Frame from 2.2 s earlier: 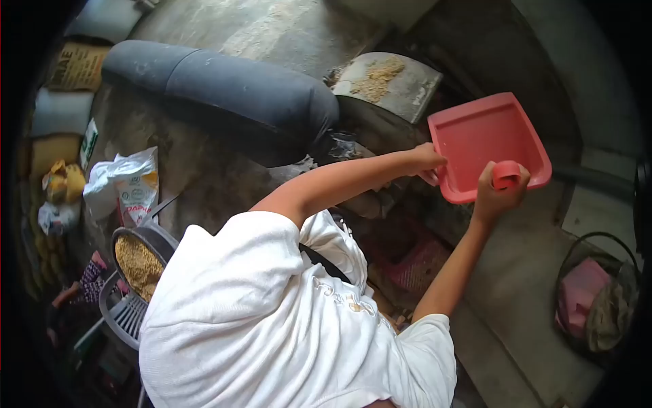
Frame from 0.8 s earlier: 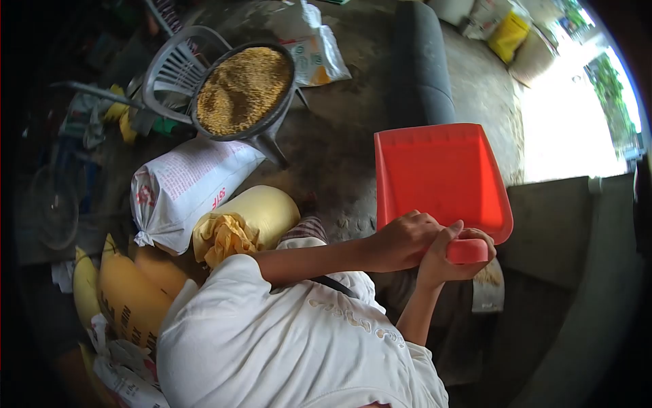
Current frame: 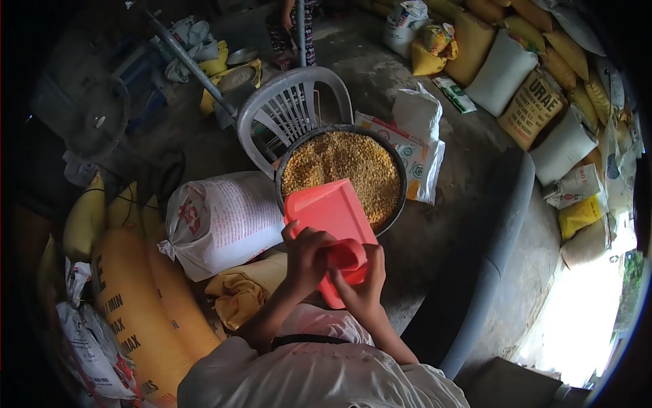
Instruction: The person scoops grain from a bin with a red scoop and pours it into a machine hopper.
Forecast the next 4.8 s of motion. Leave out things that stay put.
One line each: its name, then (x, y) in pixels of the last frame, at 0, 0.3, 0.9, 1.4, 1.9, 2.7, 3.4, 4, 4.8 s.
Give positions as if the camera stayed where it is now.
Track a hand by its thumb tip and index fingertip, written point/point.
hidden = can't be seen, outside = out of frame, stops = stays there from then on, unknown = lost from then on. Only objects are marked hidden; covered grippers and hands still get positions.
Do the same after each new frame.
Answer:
red plastic dustpan scoop: (330, 231) (349, 182) (320, 151) (303, 157) (284, 197) (290, 184) (291, 189) stops
left hand: (329, 250)/(331, 246) (319, 185)/(316, 187) (313, 159)/(311, 156) (280, 157)/(279, 154) (252, 216)/(235, 217) (273, 192)/(265, 191) (276, 200)/(268, 195) (283, 198)/(274, 192) (281, 206)/(275, 201)
right hand: (332, 267)/(355, 248) (373, 210)/(384, 199) (387, 176)/(393, 170) (373, 175)/(382, 166) (377, 173)/(384, 169) (353, 178)/(363, 174) (337, 177)/(344, 170) (327, 176)/(334, 166) (340, 166)/(340, 153)

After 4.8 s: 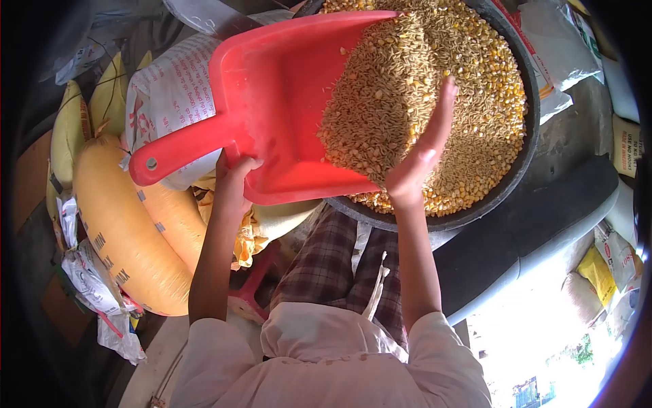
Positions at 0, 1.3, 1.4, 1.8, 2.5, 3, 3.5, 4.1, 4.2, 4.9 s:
red plastic dustpan scoop: (297, 110) (355, 123) (356, 126) (371, 119) (372, 172) (329, 256) (335, 114) outside outside hidden
left hand: (257, 158)/(250, 132) (282, 192)/(277, 147) (284, 198)/(277, 153) (297, 218)/(278, 162) (249, 293)/(215, 215) (137, 362)/(84, 349) (88, 200)/(60, 148) unknown
right hand: (430, 147)/(448, 83) (520, 159)/(482, 126) (520, 164)/(483, 138) (517, 222)/(483, 173) (438, 253)/(441, 220) (413, 311)/(417, 282) (375, 309)/(401, 268) (126, 185)/(262, 188) (134, 163)/(248, 164) (57, 123)/(165, 198)

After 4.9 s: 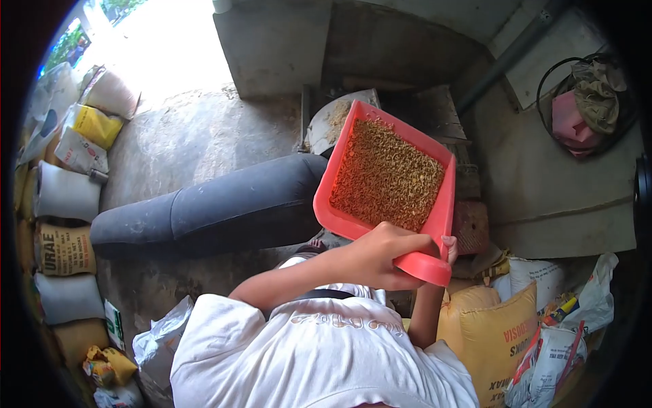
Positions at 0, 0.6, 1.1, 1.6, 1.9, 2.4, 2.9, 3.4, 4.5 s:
red plastic dustpan scoop: (389, 184) (401, 144) (456, 115) (459, 121) (447, 119) (439, 112) stops
left hand: (417, 281)/(425, 259) (443, 222)/(446, 197) (508, 174)/(516, 154) (440, 109)/(423, 96) (421, 135)/(413, 124) (414, 140)/(405, 127) (414, 137)/(407, 126) stops
right hand: (447, 235)/(430, 217) (450, 197)/(488, 189) (476, 157)/(492, 149) (473, 144)/(484, 144) (457, 139)/(468, 136) (450, 119)/(461, 117) (445, 117)/(453, 114) (445, 117)/(453, 114) (447, 112)/(456, 108)

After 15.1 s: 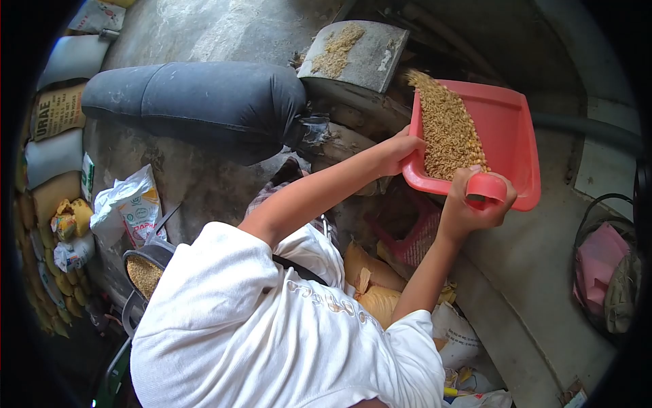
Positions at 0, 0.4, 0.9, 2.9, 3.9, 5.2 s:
right hand: (471, 164)/(490, 176) (470, 164)/(491, 177) (472, 163)/(490, 174) (474, 162)/(491, 174) (482, 159)/(495, 168) (482, 162)/(502, 170)

